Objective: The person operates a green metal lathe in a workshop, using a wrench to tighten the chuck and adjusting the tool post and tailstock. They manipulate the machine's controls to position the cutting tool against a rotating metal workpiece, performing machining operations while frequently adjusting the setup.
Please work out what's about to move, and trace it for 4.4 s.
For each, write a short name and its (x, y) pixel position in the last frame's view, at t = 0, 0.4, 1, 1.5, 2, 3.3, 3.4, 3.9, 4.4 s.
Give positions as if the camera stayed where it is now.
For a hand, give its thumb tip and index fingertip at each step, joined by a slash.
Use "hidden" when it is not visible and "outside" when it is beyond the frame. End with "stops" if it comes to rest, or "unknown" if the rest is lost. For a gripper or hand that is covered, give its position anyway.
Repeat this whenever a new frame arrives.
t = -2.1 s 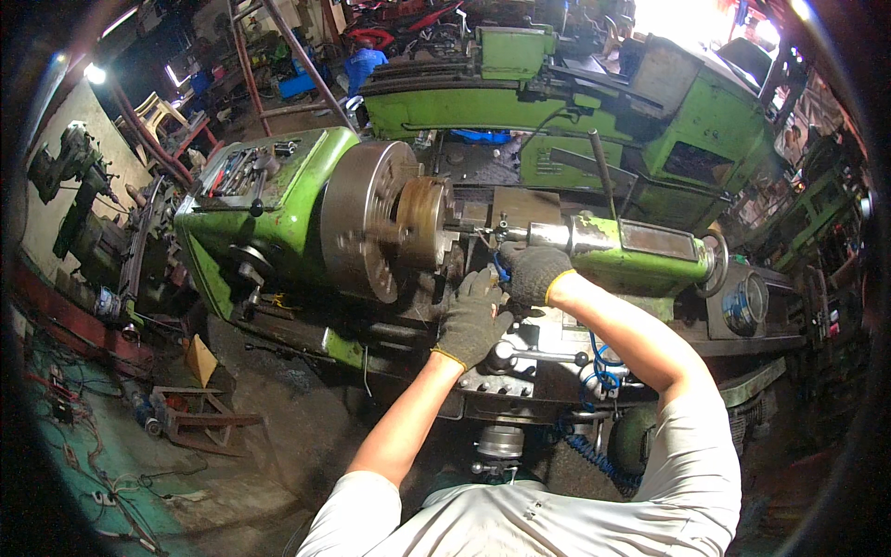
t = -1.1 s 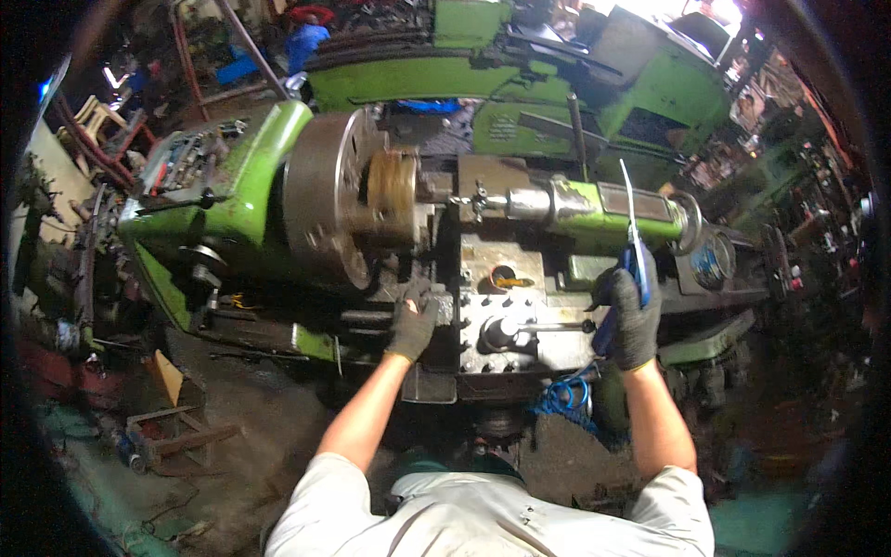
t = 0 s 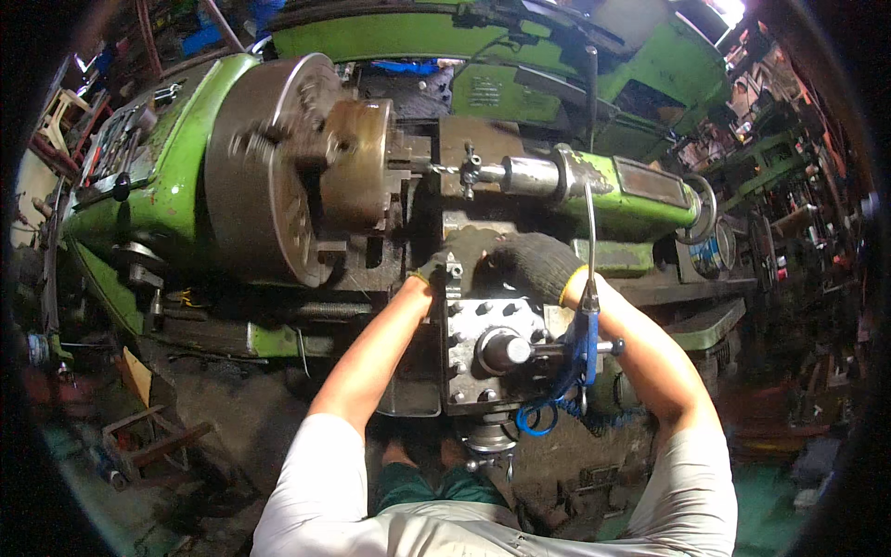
yellow-handled brush: (512, 249) (515, 223) (450, 163) (452, 178) (495, 199) hidden hidden (472, 150) (458, 153)
left hand: (483, 242)/(484, 224) (307, 366)/(294, 367) (300, 352)/(292, 352) (382, 333)/(377, 322) (315, 374)/(296, 358) (486, 276)/(501, 251) (483, 274)/(497, 249) (316, 366)/(299, 365) (276, 344)/(294, 348)
right hand: (504, 277)/(502, 265) (549, 216)/(546, 217) (480, 165)/(480, 155) (488, 211)/(476, 186) (517, 200)/(521, 187) (507, 273)/(504, 261) (514, 259)/(514, 255) (500, 136)/(501, 132) (476, 133)/(483, 135)

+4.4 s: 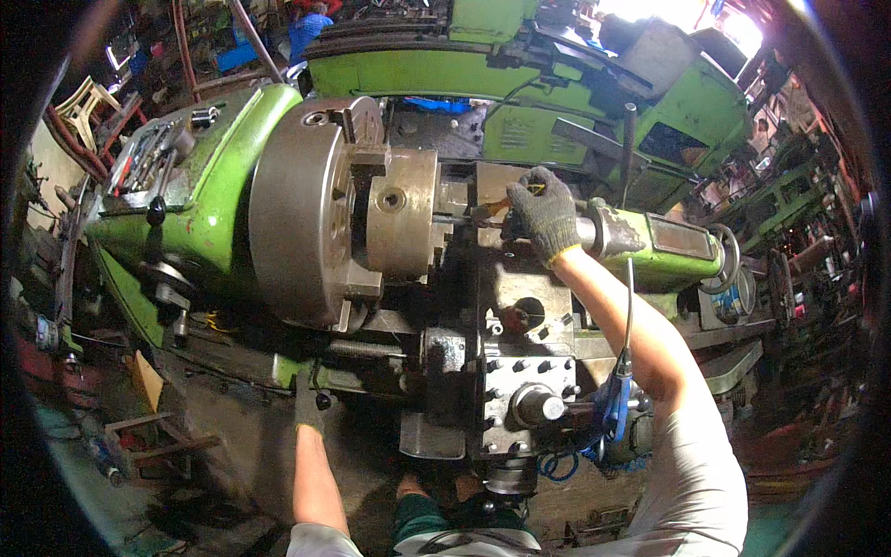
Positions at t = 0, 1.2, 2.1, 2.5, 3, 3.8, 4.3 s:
left hand: (300, 376)/(318, 381) (363, 451)/(349, 447) (439, 368)/(425, 335) (513, 314)/(512, 288) (509, 309)/(517, 292) (423, 409)/(411, 387) (406, 457)/(394, 442)
right hand: (516, 187)/(522, 187) (505, 176)/(516, 178) (512, 183)/(516, 184) (550, 301)/(549, 292) (540, 312)/(537, 303) (515, 224)/(513, 209) (519, 222)/(519, 206)

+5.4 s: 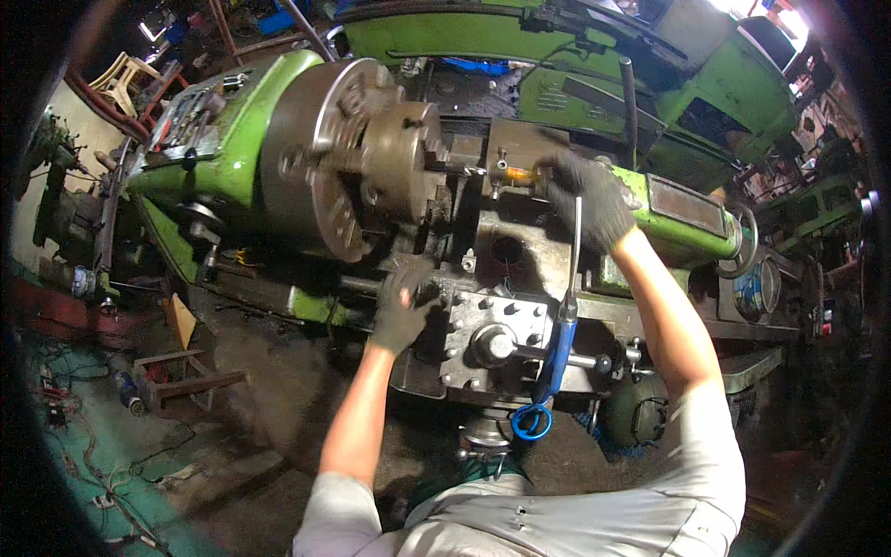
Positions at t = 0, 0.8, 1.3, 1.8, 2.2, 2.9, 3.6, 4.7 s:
yellow-handled brush: (517, 174) (516, 233) (515, 260) (528, 253) stops
left hand: (434, 303)/(427, 269) (500, 272)/(513, 241) (494, 268)/(508, 243) (407, 314)/(404, 304) (354, 385)/(349, 381) (373, 411)/(366, 403) (387, 423)/(382, 416) (379, 400)/(376, 398)
right hand: (548, 181)/(545, 166) (542, 274)/(534, 267) (531, 256)/(533, 246) (624, 293)/(637, 279) (618, 481)/(624, 480) (553, 456)/(552, 455) (559, 471)/(563, 463) (536, 486)/(541, 481)

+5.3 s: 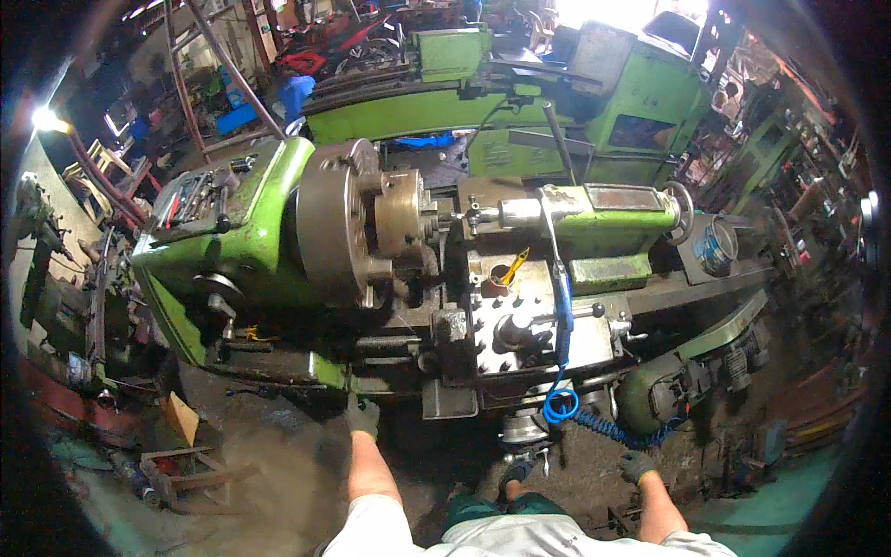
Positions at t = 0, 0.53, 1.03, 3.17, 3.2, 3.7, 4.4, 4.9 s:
blue air blow gun: (562, 295) (562, 295) (541, 357) (486, 240) (486, 239) (487, 243) (499, 222) (515, 213)
left hand: (352, 397)/(359, 394) (389, 426)/(375, 419) (394, 371)/(403, 368) (525, 340)/(520, 309) stops
right hand: (618, 463)/(622, 460) (572, 342)/(609, 283) (531, 385)/(529, 338) (497, 247)/(496, 234) (497, 247)/(496, 233) (490, 250)/(489, 235) (494, 236)/(477, 227) (492, 188)/(496, 209)

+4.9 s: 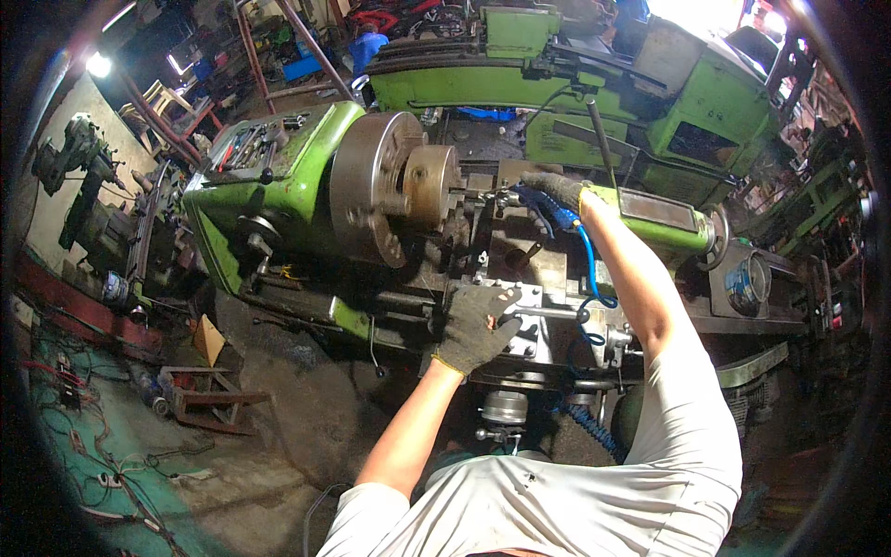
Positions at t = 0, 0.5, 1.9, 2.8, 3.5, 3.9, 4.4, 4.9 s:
blue air blow gun: (540, 205) (544, 196) (500, 237) (496, 238) (586, 218) (545, 296) stops
yellow-handled brush: (530, 253) (530, 253) (530, 253) (530, 253) (530, 253) (530, 253) (522, 240) (514, 226)
left hand: (518, 324)/(517, 296) (515, 324)/(515, 297) (515, 321)/(515, 295) (518, 323)/(518, 295) (465, 316)/(456, 289) (472, 286)/(471, 262) (508, 267)/(518, 246) (418, 307)/(414, 301)
right hand: (521, 177)/(523, 197) (527, 163)/(522, 188) (511, 256)/(518, 220) (507, 260)/(511, 229) (575, 224)/(577, 214) (586, 270)/(600, 248) (523, 278)/(521, 266) (519, 227)/(522, 222)

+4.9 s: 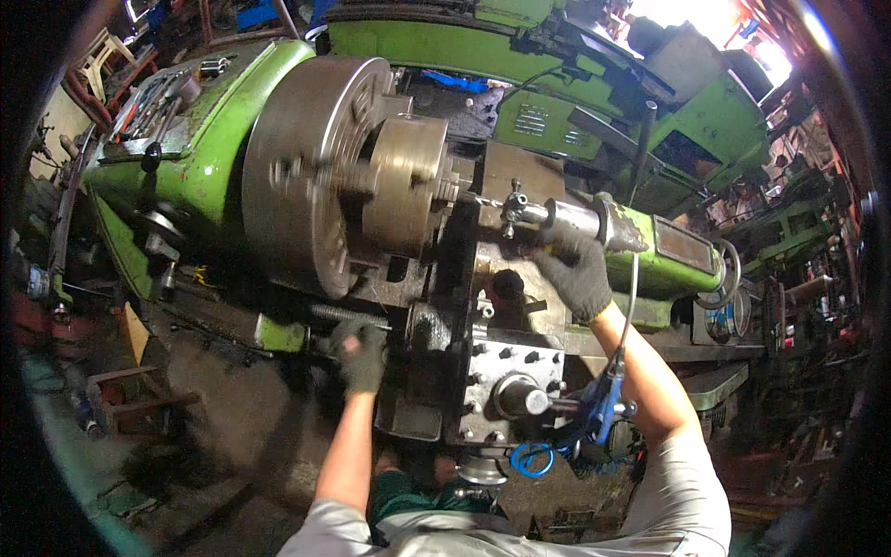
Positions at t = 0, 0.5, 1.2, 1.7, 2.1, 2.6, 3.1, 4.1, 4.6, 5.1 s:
yellow-handled brush: (526, 251) (496, 188) (486, 211) (491, 194) (499, 183) (535, 228) (521, 214) (499, 191) (511, 190) (491, 170)
left hand: (373, 330)/(367, 321) (288, 358)/(301, 373) (372, 356)/(362, 343) (411, 342)/(407, 326) (436, 328)/(435, 295) (471, 292)/(478, 270) (487, 289)/(506, 267) (476, 287)/(464, 266) (487, 290)/(472, 255) (465, 273)/(473, 252)
right hand: (536, 255)/(539, 246) (523, 164)/(527, 169) (510, 246)/(504, 229) (513, 187)/(506, 187) (511, 167)/(508, 169) (545, 214)/(546, 216) (517, 296)/(522, 286) (525, 199)/(524, 190) (531, 183)/(534, 177) (502, 144)/(510, 152)

